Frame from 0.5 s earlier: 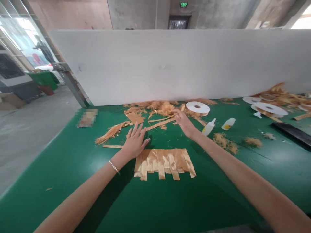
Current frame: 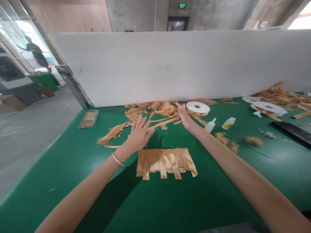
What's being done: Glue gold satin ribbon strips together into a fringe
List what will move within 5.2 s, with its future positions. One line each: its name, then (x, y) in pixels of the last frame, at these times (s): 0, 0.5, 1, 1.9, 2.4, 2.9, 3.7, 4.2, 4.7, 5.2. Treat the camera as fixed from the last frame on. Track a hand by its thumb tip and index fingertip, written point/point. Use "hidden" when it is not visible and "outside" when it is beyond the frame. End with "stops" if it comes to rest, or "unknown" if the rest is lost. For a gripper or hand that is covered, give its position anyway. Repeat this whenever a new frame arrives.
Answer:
left hand: (153, 131)/(151, 121) (139, 141)/(138, 132) (133, 142)/(133, 133) (132, 141)/(131, 132) (125, 137)/(126, 128) (128, 140)/(129, 133) (145, 158)/(140, 153) (144, 155)/(142, 148) (147, 149)/(144, 140) (146, 142)/(143, 138)
right hand: (178, 110)/(174, 104) (171, 112)/(169, 103) (150, 121)/(150, 120) (130, 140)/(133, 130) (130, 133)/(131, 125) unknown

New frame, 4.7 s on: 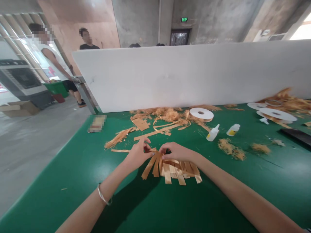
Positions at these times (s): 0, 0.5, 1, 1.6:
gold satin ribbon fringe: (171, 168) (171, 163) (180, 155) (180, 143)
left hand: (153, 152)/(150, 144) (152, 145)/(149, 142) (144, 143)/(143, 143) (146, 145)/(145, 144)
right hand: (161, 159)/(159, 156) (165, 150)/(166, 151) (177, 140)/(178, 139) (185, 128)/(186, 127)

